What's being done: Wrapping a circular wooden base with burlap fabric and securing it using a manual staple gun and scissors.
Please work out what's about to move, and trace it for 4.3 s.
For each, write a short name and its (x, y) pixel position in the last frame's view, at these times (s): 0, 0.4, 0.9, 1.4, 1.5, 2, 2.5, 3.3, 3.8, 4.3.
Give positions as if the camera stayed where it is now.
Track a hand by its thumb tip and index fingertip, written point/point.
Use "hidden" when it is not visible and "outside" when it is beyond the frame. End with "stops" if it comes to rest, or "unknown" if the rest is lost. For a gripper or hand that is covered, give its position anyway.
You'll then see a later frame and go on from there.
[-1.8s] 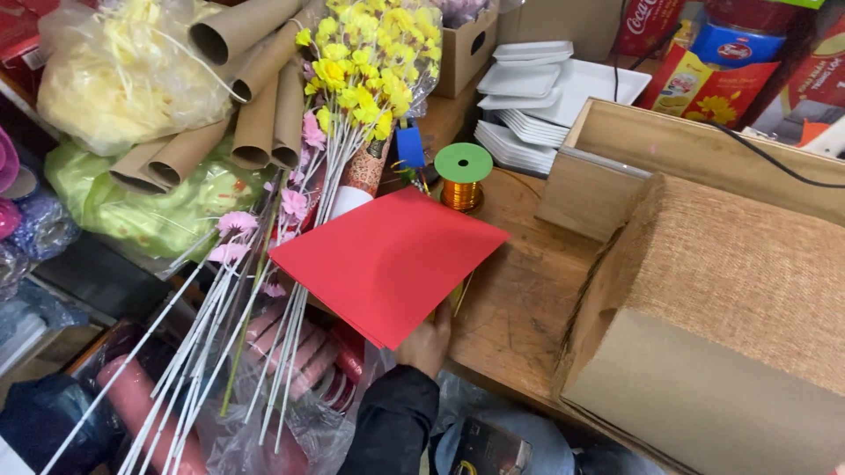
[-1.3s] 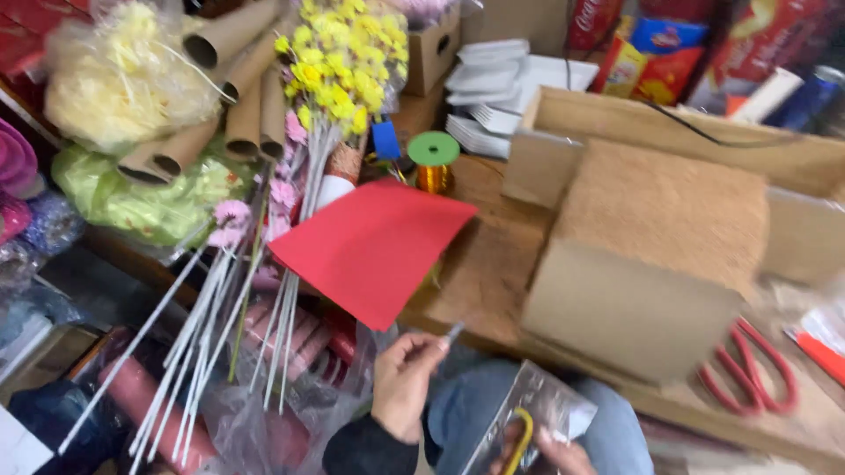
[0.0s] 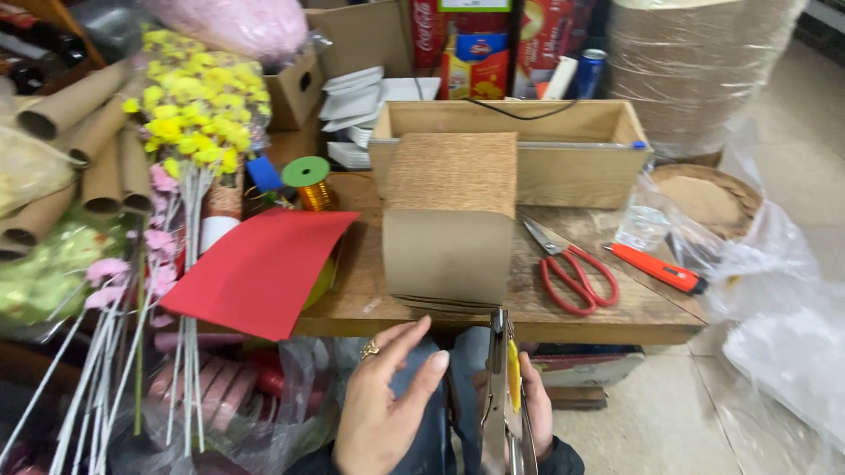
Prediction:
metal staple gun: (506, 396) (501, 402) (542, 399) (536, 392) (538, 393) (604, 254) (555, 269) (598, 272) stops
burlap fabric strip: hidden hidden hidden hidden hidden hidden hidden (444, 394) (449, 276) (446, 275)
left hand: (439, 358)/(431, 320) (475, 344)/(472, 315) (519, 450)/(546, 424) (537, 456)/(516, 386) (533, 457)/(518, 392) (429, 403)/(420, 382) (450, 422)/(453, 421) (381, 397)/(373, 389) (370, 197)/(368, 192) (370, 196)/(371, 193)
right hand: (525, 356)/(508, 366) (519, 374)/(491, 392) (552, 358)/(527, 366) (547, 361)/(531, 393) (555, 366)/(517, 376) (583, 278)/(602, 283) (523, 281)/(556, 271) (499, 375)/(519, 366) (536, 209)/(540, 208) (528, 203)/(534, 204)

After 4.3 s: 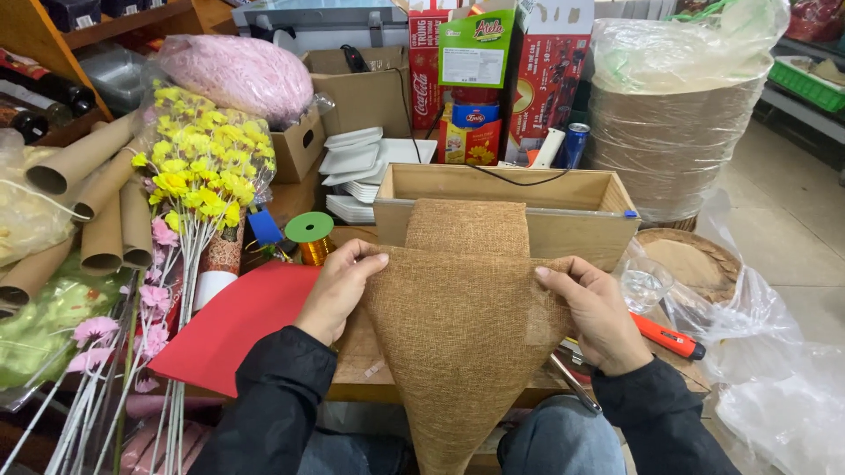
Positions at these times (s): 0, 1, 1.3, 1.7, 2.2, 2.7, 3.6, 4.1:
metal staple gun: (570, 359) (570, 359) (570, 359) (570, 359) (570, 359) (624, 344) (582, 319) (568, 312)
burlap fabric strip: (459, 340) (460, 336) (457, 325) (456, 326) (467, 329) (466, 328) (462, 314) (457, 304)
round burlap-covered wooden base: (466, 237) (466, 237) (488, 274) (518, 282) (529, 287) (529, 286) (521, 269) (515, 263)
left hand: (386, 259)/(386, 255) (393, 278)/(391, 262) (453, 277)/(384, 237) (500, 315)/(413, 216) (505, 313)/(423, 215) (506, 313)/(425, 217) (499, 320)/(416, 223) (492, 324)/(408, 222)
right hand: (539, 270)/(543, 271) (529, 287)/(539, 278) (508, 315)/(525, 310) (483, 327)/(504, 326) (529, 337)/(550, 319) (560, 373)/(574, 344) (514, 368)/(525, 345) (505, 361)/(519, 344)

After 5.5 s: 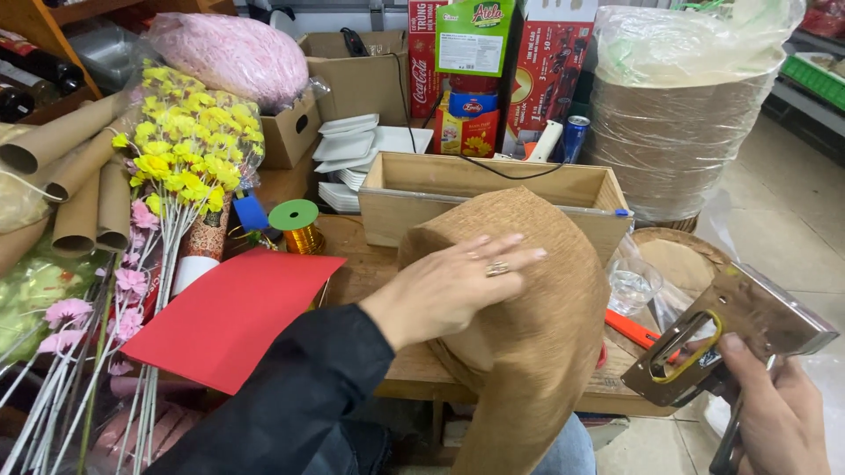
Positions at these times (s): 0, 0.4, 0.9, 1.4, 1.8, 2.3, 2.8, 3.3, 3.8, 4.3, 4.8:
metal staple gun: (723, 336) (746, 352) (576, 366) (525, 347) (526, 331) (576, 426) (624, 347) (625, 385) stops
burlap fabric strip: (541, 317) (549, 298) (548, 277) (560, 283) (557, 272) (535, 272) (494, 298) (479, 292) (434, 339) (435, 346) (440, 357)
round burlap-covered wooden base: (488, 293) (495, 284) (480, 290) (470, 293) (467, 272) (476, 276) (460, 273) (451, 263) (418, 300) (422, 316) (422, 316)
left hand: (463, 289)/(498, 296) (511, 268)/(513, 255) (513, 295)/(537, 266) (501, 293)/(540, 264) (491, 289)/(538, 263) (456, 265)/(495, 240) (391, 245)/(426, 213) (423, 312)/(397, 270) (398, 330)/(337, 265) (376, 344)/(368, 277) (374, 331)/(370, 288)
right hand: (726, 336)/(722, 315) (761, 376)/(766, 348) (552, 413)/(587, 410) (521, 371)/(550, 347) (518, 359)/(545, 353) (563, 451)/(560, 433) (584, 349)/(613, 344) (571, 242)/(511, 263) (489, 329)/(503, 296) (489, 328)/(507, 262) (509, 325)/(507, 274)

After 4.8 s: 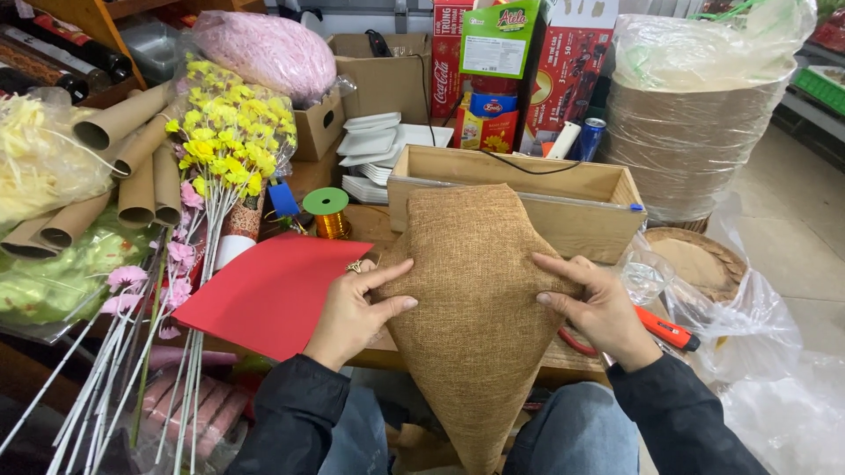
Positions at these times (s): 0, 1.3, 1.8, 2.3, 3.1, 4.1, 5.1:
burlap fabric strip: (473, 323) (476, 361) (480, 360) (480, 351) (479, 346) (467, 320) (476, 277)
round burlap-covered wooden base: (469, 264) (469, 264) (469, 264) (469, 264) (477, 273) (480, 261) (482, 247)
left hand: (412, 299)/(411, 260) (415, 328)/(405, 335) (416, 325)/(407, 335) (412, 317)/(410, 315) (426, 344)/(398, 299) (427, 296)/(376, 252) (459, 291)/(454, 259)
right hand: (535, 297)/(535, 251) (557, 323)/(556, 321) (555, 316)/(564, 314) (553, 303)/(549, 295) (550, 317)/(553, 285) (519, 290)/(536, 261) (519, 268)/(563, 220)

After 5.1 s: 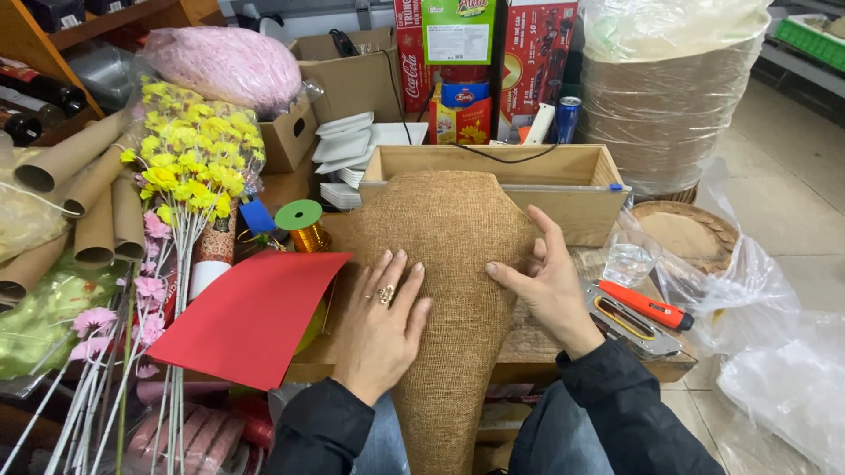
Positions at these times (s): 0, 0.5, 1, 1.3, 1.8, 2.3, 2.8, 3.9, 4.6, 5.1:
metal staple gun: (631, 325) (631, 325) (631, 325) (631, 325) (647, 314) (643, 333) (652, 352) stops
burlap fabric strip: (449, 284) (441, 270) (442, 271) (442, 264) (438, 262) (438, 264) (443, 265) (433, 270) (433, 268) (442, 265)
round burlap-covered wooden base: (442, 257) (444, 251) (451, 255) (461, 253) (456, 252) (452, 257) (458, 256) (446, 261) (459, 263) (441, 252)
red-handled scissors: hidden (560, 299) (560, 299) (560, 299) (560, 299) (560, 299) (546, 298) (584, 304) (621, 302) (604, 314)
left hand: (430, 302)/(422, 268) (432, 294)/(409, 253) (442, 298)/(412, 254) (435, 298)/(410, 253) (430, 306)/(406, 259) (430, 307)/(406, 261) (462, 316)/(410, 258) (479, 343)/(418, 248) (441, 302)/(426, 240) (458, 285)/(422, 241)
right hand: (494, 269)/(536, 213) (468, 270)/(516, 220) (674, 334)/(675, 328) (662, 348)/(670, 341) (623, 360)/(643, 323) (649, 385)/(655, 336) (549, 314)/(564, 294) (612, 332)/(559, 302) (642, 323)/(587, 310) (624, 334)/(576, 312)

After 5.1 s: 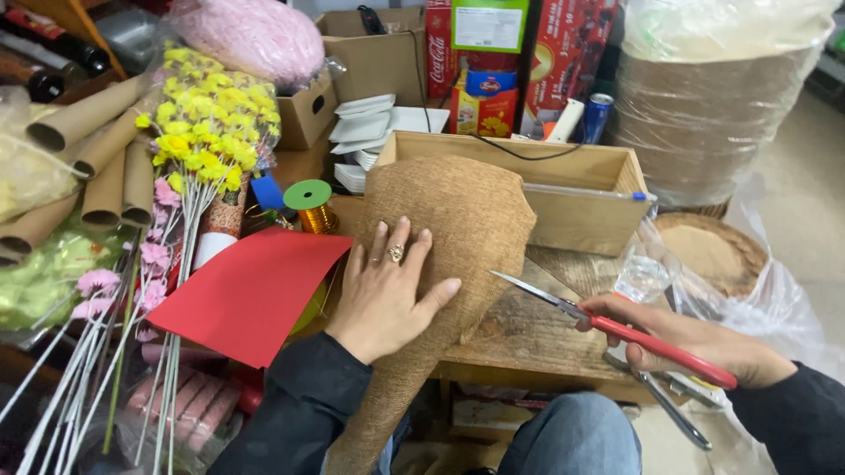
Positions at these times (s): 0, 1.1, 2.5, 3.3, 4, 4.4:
burlap fabric strip: (442, 257) (439, 255) (424, 274) (425, 278) (423, 276) (432, 272)
red-handled scissors: (607, 326) (578, 302) (529, 290) (525, 278) (489, 287) (509, 277)
left hand: (455, 280)/(425, 231) (454, 289)/(422, 234) (400, 281)/(393, 227) (397, 283)/(365, 233) (398, 280)/(358, 238) (407, 283)/(366, 249)
right hand: (625, 350)/(579, 320) (583, 320)/(571, 314) (533, 308)/(536, 311) (529, 293)/(543, 303) (488, 300)/(508, 319) (510, 297)/(548, 303)

